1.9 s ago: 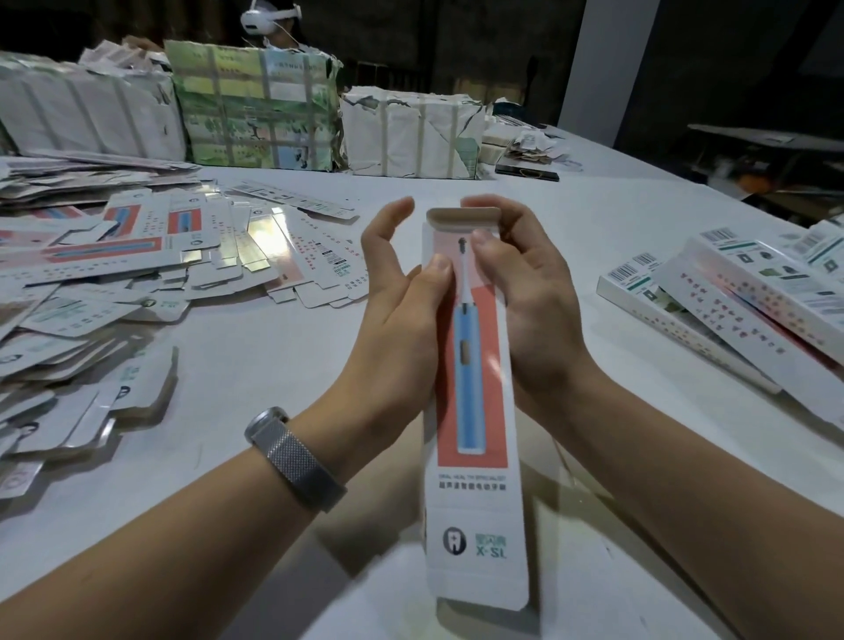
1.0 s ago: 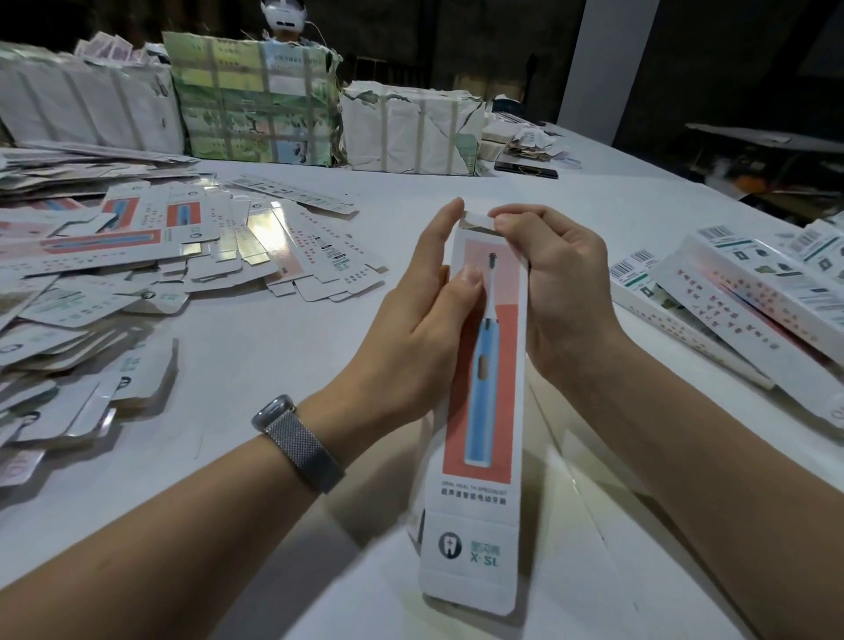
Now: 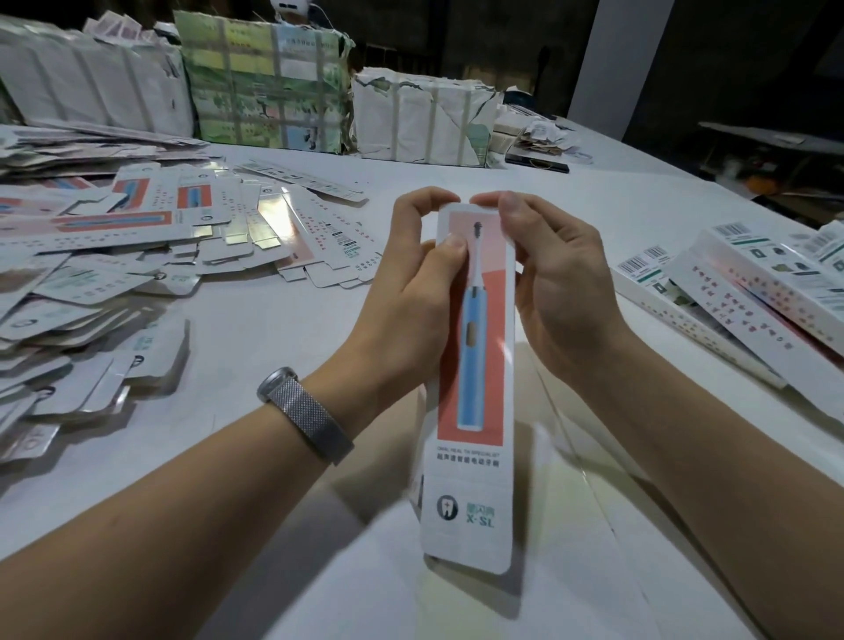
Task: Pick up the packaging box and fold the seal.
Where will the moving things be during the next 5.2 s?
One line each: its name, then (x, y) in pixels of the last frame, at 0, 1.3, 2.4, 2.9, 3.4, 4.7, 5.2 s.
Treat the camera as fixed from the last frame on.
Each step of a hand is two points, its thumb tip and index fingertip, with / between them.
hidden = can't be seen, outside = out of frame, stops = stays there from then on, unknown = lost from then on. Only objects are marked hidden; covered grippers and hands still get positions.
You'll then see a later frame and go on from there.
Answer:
toothbrush packaging box: (471, 383) outside (824, 259) stops
toothbrush packaging box: hidden hidden (224, 219) (245, 237) (442, 274) (458, 321) (439, 333)
left hand: (456, 228)/(464, 210) (458, 243)/(480, 227) (280, 269)/(264, 238) (331, 278)/(311, 268) (444, 292)/(434, 156) (495, 295)/(490, 219) (435, 207)/(517, 246)
right hand: (503, 194)/(471, 205) (782, 216)/(761, 202) (416, 284)/(405, 275) (421, 287)/(410, 280) (486, 211)/(517, 157) (519, 193)/(570, 114) (482, 211)/(483, 199)

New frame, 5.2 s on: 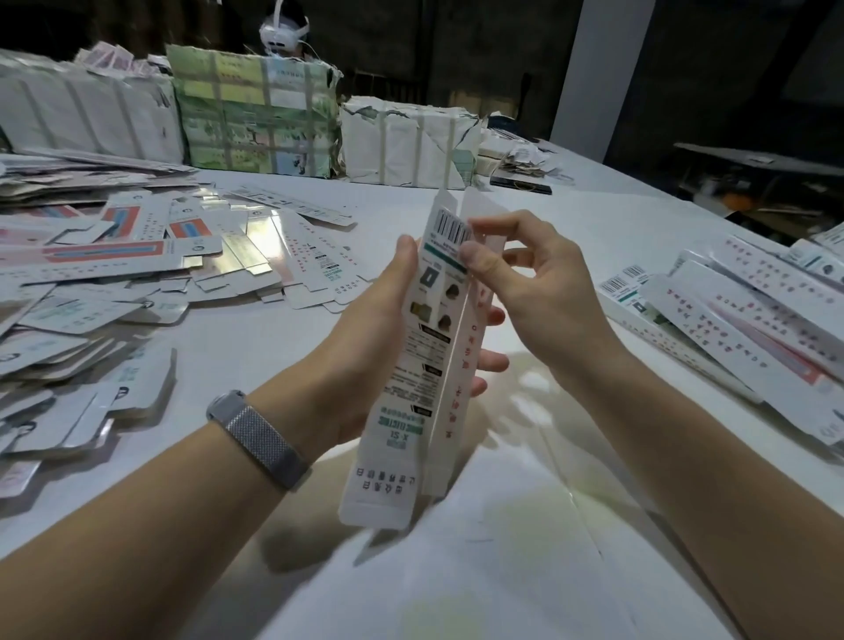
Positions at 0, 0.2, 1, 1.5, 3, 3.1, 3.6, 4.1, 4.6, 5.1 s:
toothbrush packaging box: (425, 359) (430, 359) (454, 349) (444, 357) (457, 407) (456, 410) (453, 412) (453, 412) (446, 414) (452, 370)
left hand: (417, 238)/(497, 274) (439, 270)/(479, 264) (440, 243)/(439, 232) (439, 229)/(411, 181) (465, 265)/(462, 206) (467, 267)/(464, 208) (474, 277)/(471, 198) (466, 269)/(482, 219) (459, 264)/(478, 231) (429, 233)/(437, 197)
right hand: (464, 239)/(465, 227) (478, 217)/(487, 246) (469, 236)/(469, 207) (468, 240)/(459, 209) (484, 241)/(483, 242) (483, 245)/(479, 245) (498, 234)/(494, 244) (500, 232)/(495, 252) (511, 232)/(490, 253) (517, 202)/(459, 195)

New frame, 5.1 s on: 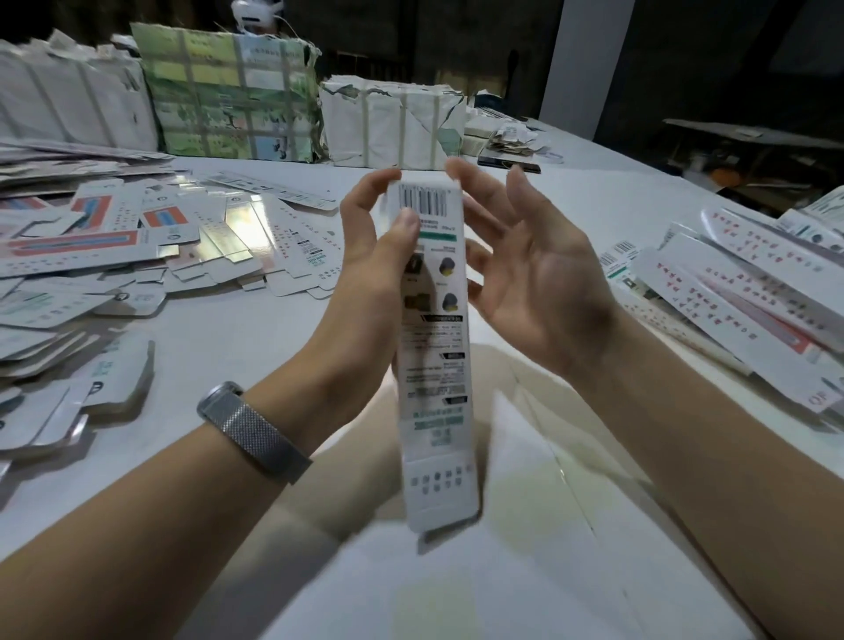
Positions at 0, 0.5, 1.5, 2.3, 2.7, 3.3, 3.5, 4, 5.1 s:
toothbrush packaging box: (434, 350) (544, 211) (693, 288) stops
toothbrush packaging box: (70, 251) (70, 251) (70, 251) (54, 263) (114, 266) (476, 275) (449, 272) (415, 349) (425, 355)
left hand: (409, 209)/(416, 171) (423, 215)/(396, 139) (404, 262)/(423, 254) (218, 280)/(192, 277) (280, 279)/(245, 254) (477, 310)/(479, 324) (429, 225)/(398, 198) (419, 206)/(500, 247) (442, 240)/(474, 274)
right hand: (500, 174)/(441, 169) (511, 216)/(522, 148) (484, 198)/(437, 222) (405, 278)/(359, 306) (409, 276)/(366, 301) (472, 254)/(493, 199) (444, 272)/(474, 166) (439, 220)/(439, 175) (449, 216)/(431, 178)

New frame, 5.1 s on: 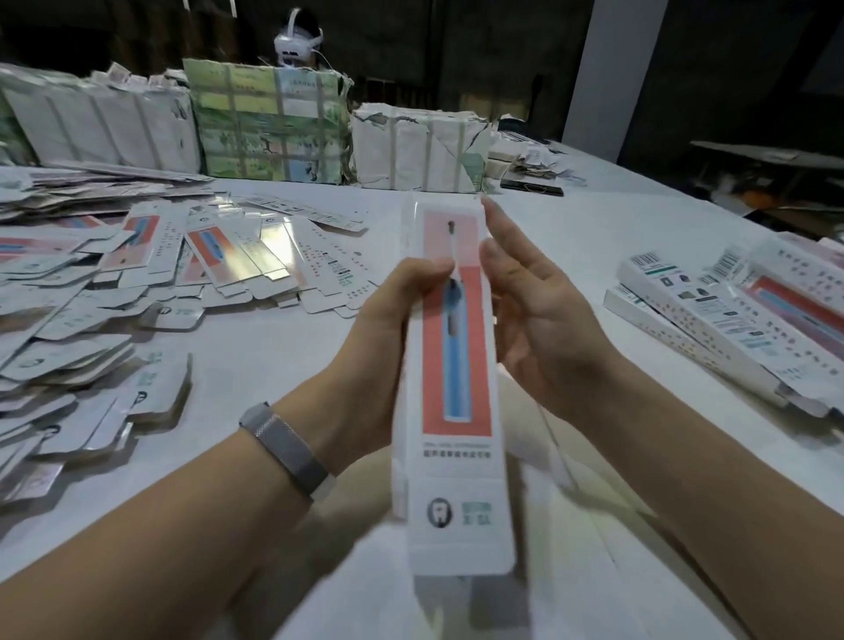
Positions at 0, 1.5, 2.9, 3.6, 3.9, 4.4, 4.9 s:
toothbrush packaging box: (455, 383) (478, 417) (442, 426) (453, 395) (497, 356) outside (775, 322)
left hand: (469, 270)/(499, 302) (482, 286)/(478, 234) (458, 289)/(467, 248) (457, 272)/(463, 228) (443, 228)/(439, 205) (446, 269)/(478, 265) (352, 319)/(357, 291)
right hand: (476, 246)/(459, 208) (497, 244)/(499, 250) (496, 243)/(482, 266) (491, 237)/(461, 235) (435, 303)/(471, 195) (718, 271)/(705, 249) (411, 343)/(396, 331)

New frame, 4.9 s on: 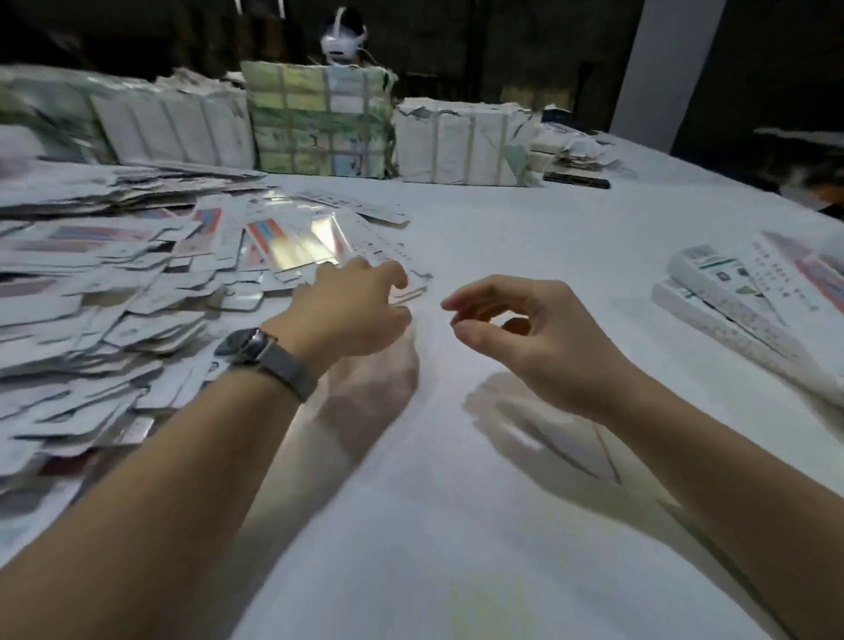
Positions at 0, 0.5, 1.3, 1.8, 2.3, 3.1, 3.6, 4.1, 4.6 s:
toothbrush packaging box: (211, 231) (203, 234) (526, 256) (522, 314) (503, 378) (513, 395) (523, 391) (527, 375) (530, 373)
left hand: (397, 305)/(402, 279) (257, 302)/(270, 266) (540, 188)/(530, 112) (498, 244)/(537, 207) (478, 251)/(540, 305) (516, 249)/(580, 317) (528, 257)/(598, 346) (557, 321)/(564, 330) (535, 274)/(489, 205)
right hand: (455, 327)/(442, 314) (446, 340)/(427, 329) (478, 281)/(477, 276) (545, 213)/(561, 185) (507, 256)/(505, 243) (541, 231)/(532, 284) (553, 225)/(550, 260) (533, 234)/(522, 218) (547, 237)/(552, 170)

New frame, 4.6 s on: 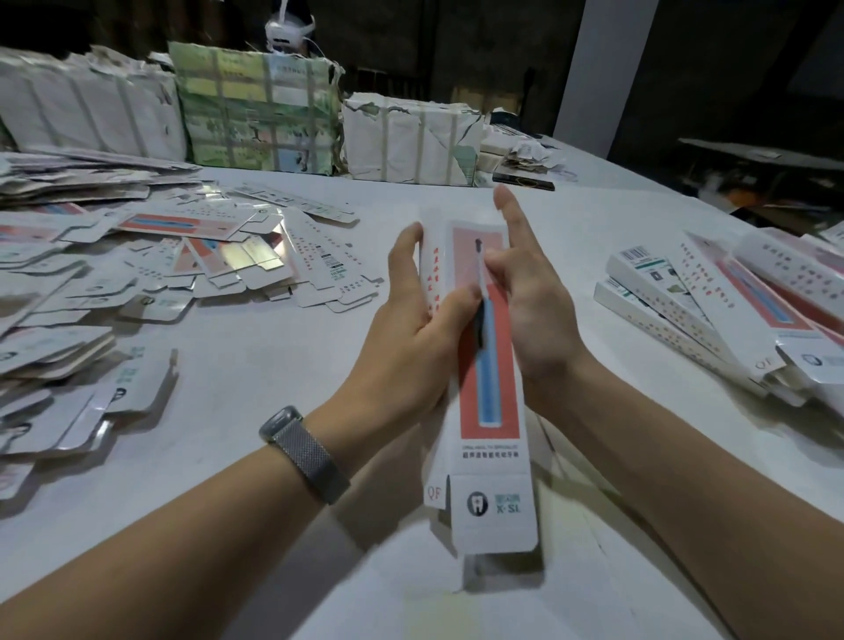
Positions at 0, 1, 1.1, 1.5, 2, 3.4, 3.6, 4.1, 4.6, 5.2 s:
toothbrush packaging box: (477, 383) (479, 398) (480, 398) (474, 413) (469, 423) (450, 412) (495, 369) (581, 312) (633, 332) (692, 355)
toothbrush packaging box: (326, 257) (326, 257) (326, 257) (326, 257) (326, 257) (326, 257) (326, 257) (326, 257) (323, 260) (341, 277)
left hand: (482, 278)/(435, 206) (455, 281)/(457, 246) (455, 278)/(456, 237) (464, 285)/(457, 227) (470, 289)/(474, 226) (436, 277)/(455, 238) (443, 266)/(437, 221) (442, 270)/(458, 241) (378, 309)/(360, 276) (408, 334)/(388, 285)
right hand: (494, 239)/(497, 171) (475, 259)/(469, 243) (478, 257)/(492, 204) (492, 225)/(494, 257) (484, 252)/(476, 255) (492, 224)/(459, 230) (474, 235)/(474, 196) (545, 294)/(549, 258) (565, 289)/(557, 266) (508, 283)/(500, 272)

